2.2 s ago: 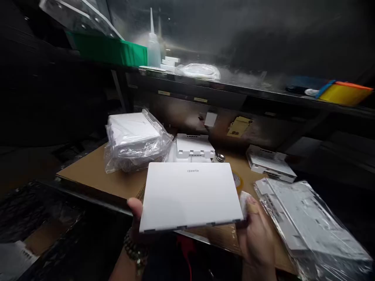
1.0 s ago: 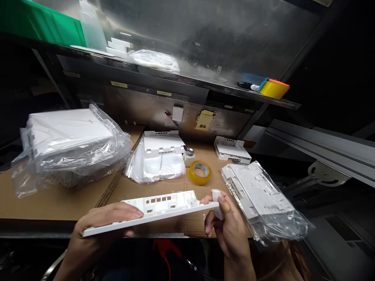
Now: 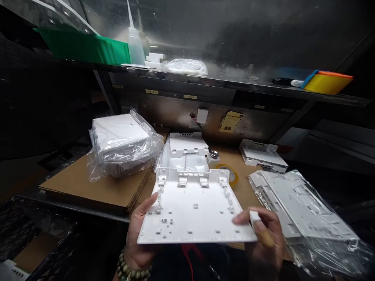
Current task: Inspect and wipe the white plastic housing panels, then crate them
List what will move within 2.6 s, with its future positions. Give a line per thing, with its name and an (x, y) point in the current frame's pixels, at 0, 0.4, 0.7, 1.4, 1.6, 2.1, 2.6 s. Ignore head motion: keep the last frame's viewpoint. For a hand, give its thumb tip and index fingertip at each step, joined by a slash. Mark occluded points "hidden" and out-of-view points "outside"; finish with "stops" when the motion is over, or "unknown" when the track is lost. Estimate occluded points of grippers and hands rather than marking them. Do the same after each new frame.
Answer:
white plastic housing panel: (195, 208) (186, 194) (183, 193) (165, 199) (163, 198) (164, 209) (173, 218)
small white wipe: (254, 219) (209, 228) (168, 236) (222, 204) (224, 209) (234, 192) (226, 185)
left hand: (160, 189)/(177, 177) (171, 183)/(164, 172) (168, 184)/(160, 170) (133, 187)/(144, 185) (131, 188)/(140, 185) (134, 208)/(143, 199) (147, 214)/(151, 202)
right hand: (257, 218)/(254, 212) (175, 241)/(171, 225) (175, 239)/(168, 232) (229, 210)/(224, 205) (231, 212)/(226, 206) (238, 197)/(235, 190) (233, 191)/(230, 185)

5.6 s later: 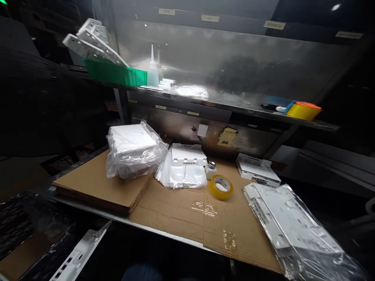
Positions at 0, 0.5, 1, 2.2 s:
white plastic housing panel: hidden hidden (226, 237) (215, 228)

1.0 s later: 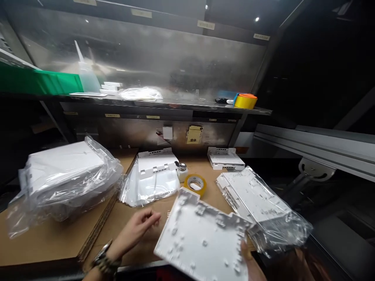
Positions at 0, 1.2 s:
white plastic housing panel: (204, 238) (191, 235)
left hand: (160, 217)/(157, 223) (165, 185)/(156, 181)
right hand: (248, 240)/(227, 236) (228, 223)/(214, 221)

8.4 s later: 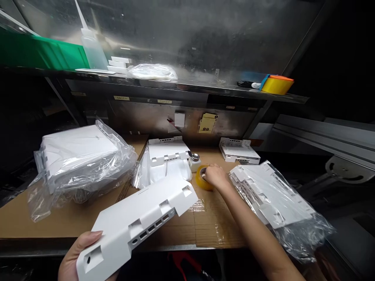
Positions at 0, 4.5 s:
right hand: (202, 171)/(206, 169) (176, 222)/(172, 220)

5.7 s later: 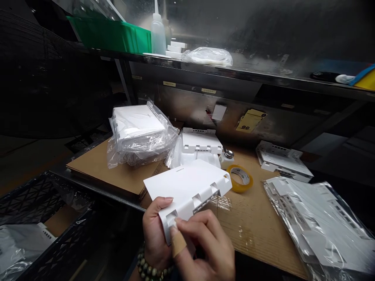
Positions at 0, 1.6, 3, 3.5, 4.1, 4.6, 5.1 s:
white plastic housing panel: (186, 190) (194, 198) (198, 209) (202, 213) (210, 211) (221, 216) (213, 200)
small white wipe: (173, 226) (192, 230) (268, 211) (272, 214) (286, 221) (287, 227) (279, 219)
left hand: (173, 196)/(180, 183) (174, 189)/(180, 181) unknown
right hand: (181, 227)/(177, 226) (195, 229)/(194, 234) (272, 211)/(256, 202) (277, 216)/(259, 207) (298, 222)/(280, 213) (292, 225)/(280, 218) (283, 223)/(277, 215)

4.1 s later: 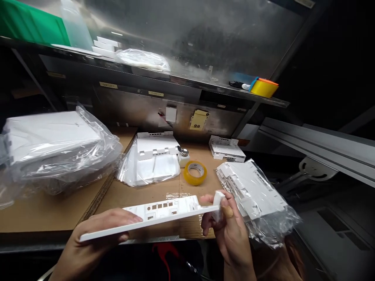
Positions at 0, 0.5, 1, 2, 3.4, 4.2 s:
white plastic housing panel: (154, 217) (164, 218) (165, 202) (137, 200) (133, 234) (151, 210)
small white wipe: (219, 200) (220, 204) (216, 199) (201, 198) (185, 181) (157, 167)
left hand: (130, 229)/(133, 227) (111, 241)/(118, 219) (130, 194)/(146, 186) (89, 188)/(124, 174) (88, 221)/(99, 200) (145, 193)/(136, 174)
right hand: (224, 198)/(216, 194) (221, 201)/(217, 198) (217, 202)/(215, 196) (202, 206)/(199, 200) (191, 182)/(187, 177) (166, 171)/(162, 165)

